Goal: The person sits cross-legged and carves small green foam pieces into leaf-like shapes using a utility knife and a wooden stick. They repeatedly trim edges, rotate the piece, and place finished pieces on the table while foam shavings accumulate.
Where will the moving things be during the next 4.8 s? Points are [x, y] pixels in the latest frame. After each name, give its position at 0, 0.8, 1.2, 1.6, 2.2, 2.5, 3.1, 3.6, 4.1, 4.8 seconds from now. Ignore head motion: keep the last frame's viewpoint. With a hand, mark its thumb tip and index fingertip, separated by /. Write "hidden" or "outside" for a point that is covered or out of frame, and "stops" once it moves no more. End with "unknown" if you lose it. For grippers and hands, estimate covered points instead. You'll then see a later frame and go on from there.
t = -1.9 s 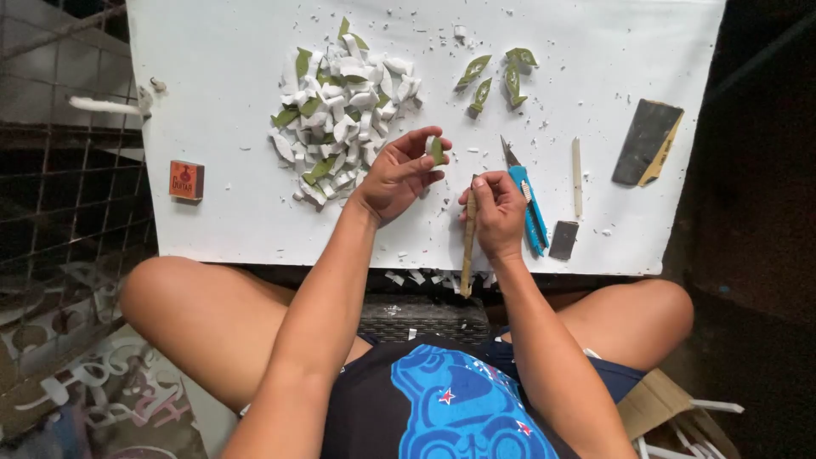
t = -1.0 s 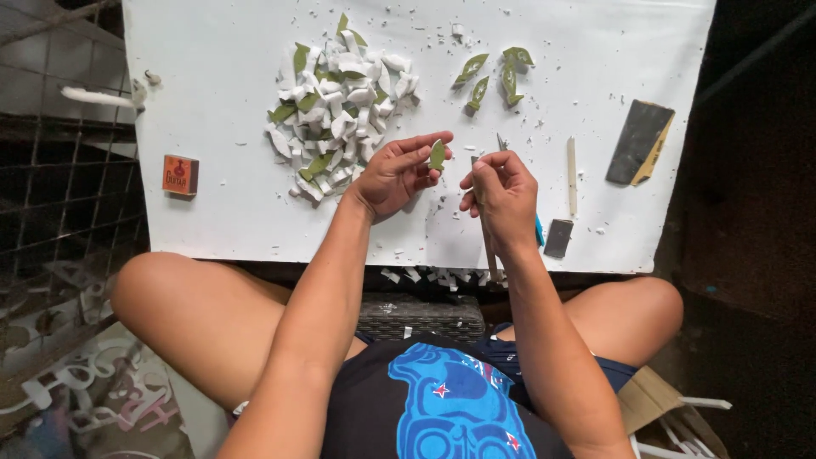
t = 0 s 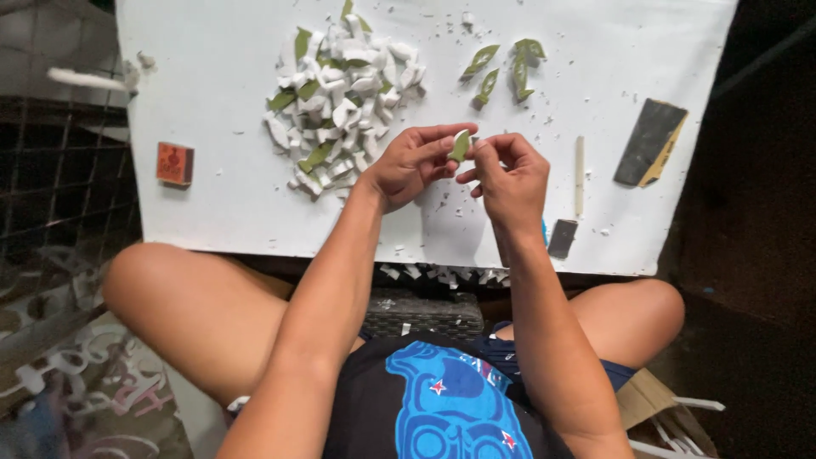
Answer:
right hand: [480, 145]/[478, 152] [487, 144]/[484, 149] [477, 147]/[474, 152] [476, 145]/[473, 150] [473, 149]/[472, 154] [472, 152]/[470, 157] [469, 159]/[466, 162] [467, 163]/[464, 166] [470, 161]/[469, 164] [473, 152]/[472, 156]

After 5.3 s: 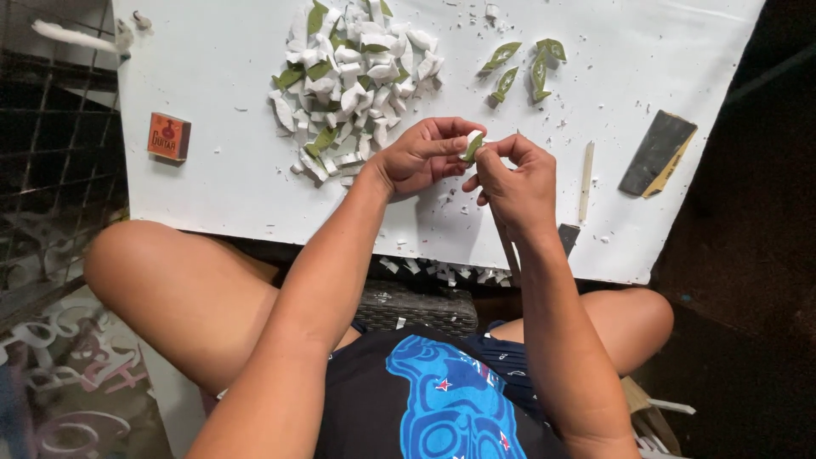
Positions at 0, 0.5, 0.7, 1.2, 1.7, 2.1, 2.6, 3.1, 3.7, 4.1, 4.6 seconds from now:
right hand: [482, 158]/[478, 160] [482, 161]/[478, 163] [488, 153]/[486, 157] [487, 150]/[485, 157] [480, 160]/[478, 165] [480, 161]/[477, 166] [480, 161]/[478, 166] [487, 149]/[485, 156] [479, 162]/[475, 166] [498, 156]/[496, 161] [506, 141]/[506, 150]

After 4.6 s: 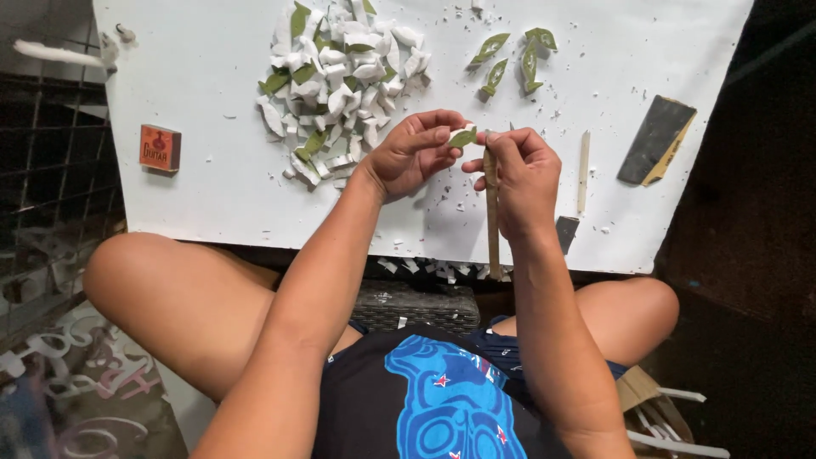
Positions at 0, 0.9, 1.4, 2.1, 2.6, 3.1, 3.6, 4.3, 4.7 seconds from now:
left hand: [445, 131]/[457, 119] [452, 141]/[469, 112] stops
right hand: [494, 136]/[494, 146] [478, 139]/[476, 150] [475, 139]/[475, 150] [475, 140]/[471, 149] [476, 141]/[471, 150] [475, 140]/[471, 149] [473, 145]/[469, 152] stops

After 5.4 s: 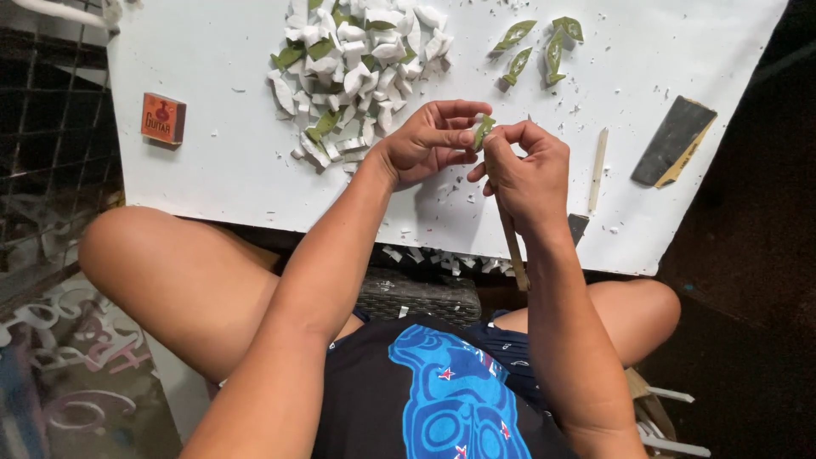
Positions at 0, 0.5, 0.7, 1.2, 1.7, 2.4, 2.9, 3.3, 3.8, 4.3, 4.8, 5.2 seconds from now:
wooden stick carving tool: [505, 215] [503, 217] [501, 217] [500, 216] [500, 217] [497, 212] [503, 218] [509, 205] [510, 185] stops
blue utility knife: hidden hidden hidden hidden hidden hidden hidden [541, 181] [538, 180] [494, 207] [492, 204] [501, 206]
left hand: [471, 135]/[486, 107] [472, 135]/[485, 108] [472, 135]/[486, 106] [470, 134]/[485, 105] [471, 131]/[484, 104] [472, 134]/[487, 107] [469, 138]/[485, 110] [469, 124]/[486, 96] [466, 124]/[483, 93] [463, 123]/[478, 93] [465, 124]/[482, 93] [467, 127]/[483, 100]
right hand: [490, 141]/[485, 148] [489, 147]/[485, 152] [486, 147]/[482, 152] [487, 146]/[483, 151] [487, 145]/[484, 150] [496, 141]/[490, 145] [487, 152]/[486, 155] [500, 160]/[502, 163] [525, 171]/[547, 151] [478, 192]/[494, 168] [479, 189]/[495, 165] [495, 186]/[506, 160]

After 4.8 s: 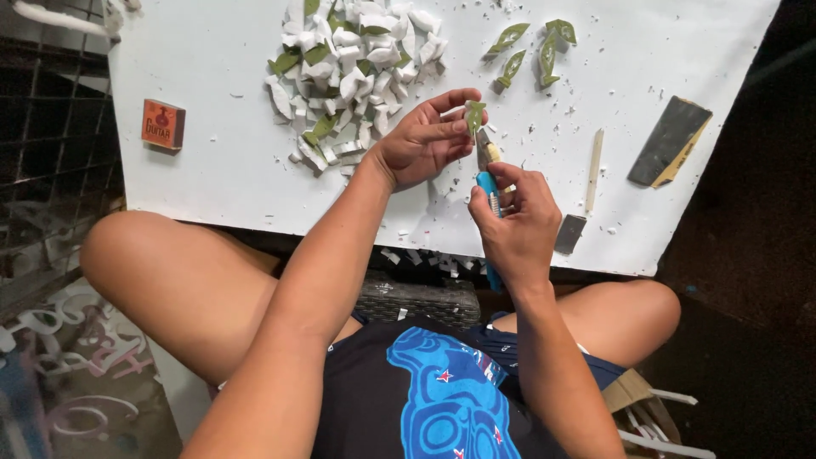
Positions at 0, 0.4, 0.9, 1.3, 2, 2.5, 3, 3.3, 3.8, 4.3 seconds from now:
blue utility knife: [490, 204] [498, 206] [488, 207] [485, 205] [487, 206] [485, 207] [485, 206] [491, 206] [563, 167] [566, 175]
right hand: [477, 188]/[492, 165] [492, 186]/[504, 159] [478, 189]/[490, 165] [477, 188]/[488, 167] [480, 189]/[489, 168] [476, 188]/[488, 166] [480, 187]/[489, 166] [488, 182]/[499, 157] [548, 152]/[564, 136] [511, 163]/[519, 142]

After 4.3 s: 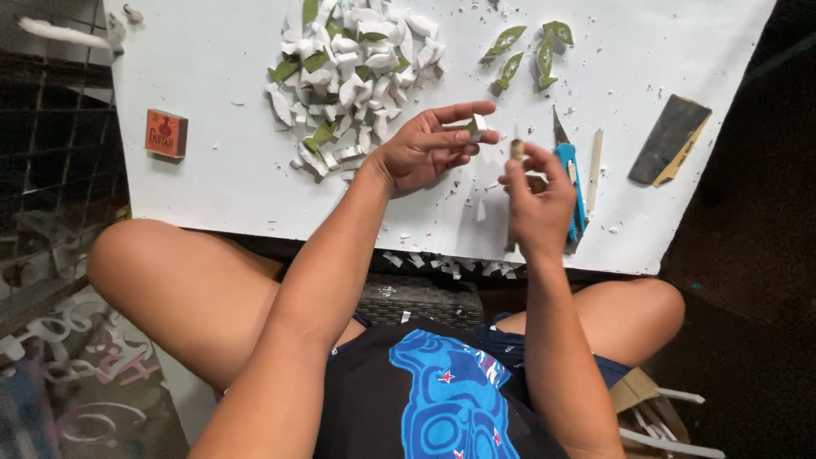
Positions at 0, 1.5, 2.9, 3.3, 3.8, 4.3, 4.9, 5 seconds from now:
wooden stick carving tool: [514, 189] [513, 173] [487, 181] [485, 180] hidden hidden [499, 195] [495, 196]
left hand: [468, 136]/[489, 107] [460, 137]/[459, 119] stops
right hand: [512, 166]/[520, 145] [513, 122]/[511, 113] [482, 135]/[479, 140] [485, 136]/[479, 141] [481, 134]/[481, 141] [483, 131]/[485, 141] [504, 143]/[499, 145] [495, 140]/[494, 141]

